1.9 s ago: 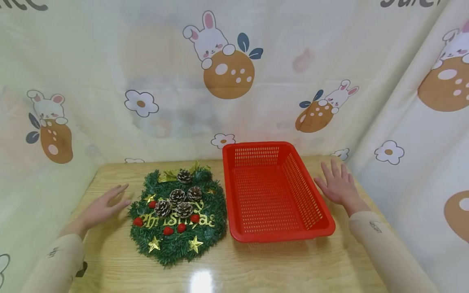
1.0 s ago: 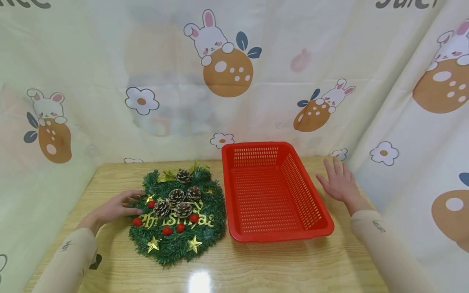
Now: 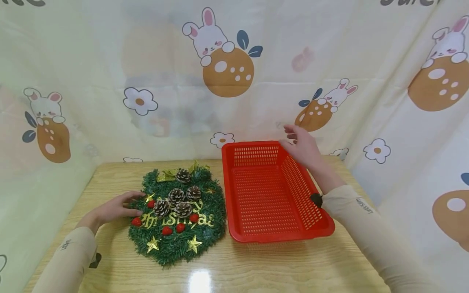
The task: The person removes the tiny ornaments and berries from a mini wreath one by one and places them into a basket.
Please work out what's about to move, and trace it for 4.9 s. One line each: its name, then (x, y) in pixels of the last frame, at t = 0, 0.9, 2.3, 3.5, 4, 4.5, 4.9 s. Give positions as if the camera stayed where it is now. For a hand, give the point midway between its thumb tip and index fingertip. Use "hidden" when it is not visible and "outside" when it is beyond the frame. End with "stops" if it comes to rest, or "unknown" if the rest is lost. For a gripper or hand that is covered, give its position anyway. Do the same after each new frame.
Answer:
small brown pine cone: (183, 175) (183, 175) (181, 174) (182, 173) (181, 170) (183, 160) (189, 149)
right hand: (288, 134) (212, 147) (193, 165) (190, 172) (189, 169) (190, 158) (194, 149)

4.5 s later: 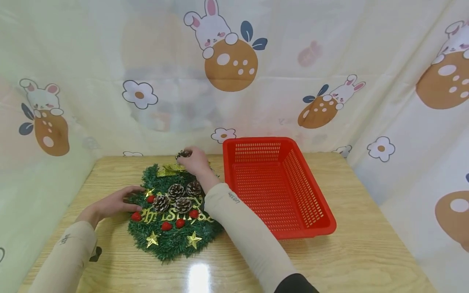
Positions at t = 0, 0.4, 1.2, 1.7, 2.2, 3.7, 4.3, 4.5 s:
small brown pine cone: (184, 155) (190, 145) (223, 136) (241, 147) (248, 158) (241, 170) stops
right hand: (190, 154) (195, 145) (226, 136) (246, 144) (254, 157) (251, 161) (245, 155) (242, 155)

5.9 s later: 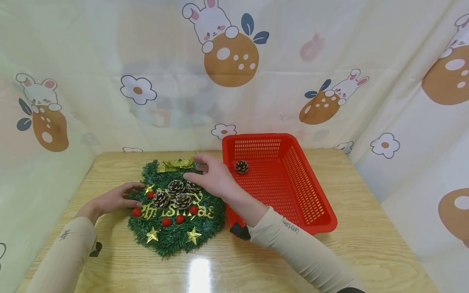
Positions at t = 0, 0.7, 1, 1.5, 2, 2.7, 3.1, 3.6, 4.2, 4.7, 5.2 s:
white-tipped pine cone: (183, 201) (184, 201) (184, 200) (185, 200) (183, 202) (182, 201) (179, 196) (180, 182) (213, 144) (245, 140) (261, 146)
right hand: (197, 166) (176, 180) (181, 183) (189, 193) (188, 199) (187, 198) (185, 193) (185, 178) (218, 142) (250, 138) (267, 145)

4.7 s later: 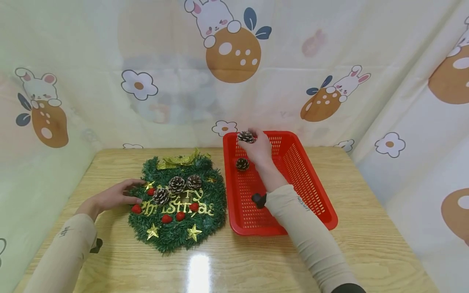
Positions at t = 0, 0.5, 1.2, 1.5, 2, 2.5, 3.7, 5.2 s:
white-tipped pine cone: (246, 138) (262, 144) (259, 158) (258, 160) (259, 161) (259, 163) hidden (261, 161)
right hand: (251, 135) (268, 143) (265, 157) (264, 159) (265, 160) (265, 161) (251, 149) (199, 154)

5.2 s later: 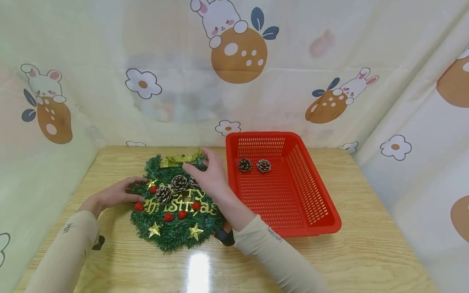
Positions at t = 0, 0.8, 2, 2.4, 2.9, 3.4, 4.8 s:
white-tipped pine cone: (194, 182) (194, 182) (197, 180) (196, 180) (196, 180) (196, 174) (220, 137)
right hand: (203, 154) (196, 169) (203, 175) (203, 177) (203, 176) (200, 169) (222, 134)

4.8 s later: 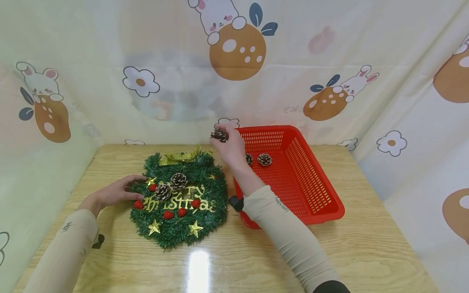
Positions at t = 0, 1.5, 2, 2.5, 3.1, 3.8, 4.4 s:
white-tipped pine cone: (219, 135) (280, 151) (278, 158) stops
right hand: (221, 132) (284, 150) (282, 157) (283, 158) (285, 151) (258, 131) (224, 134)

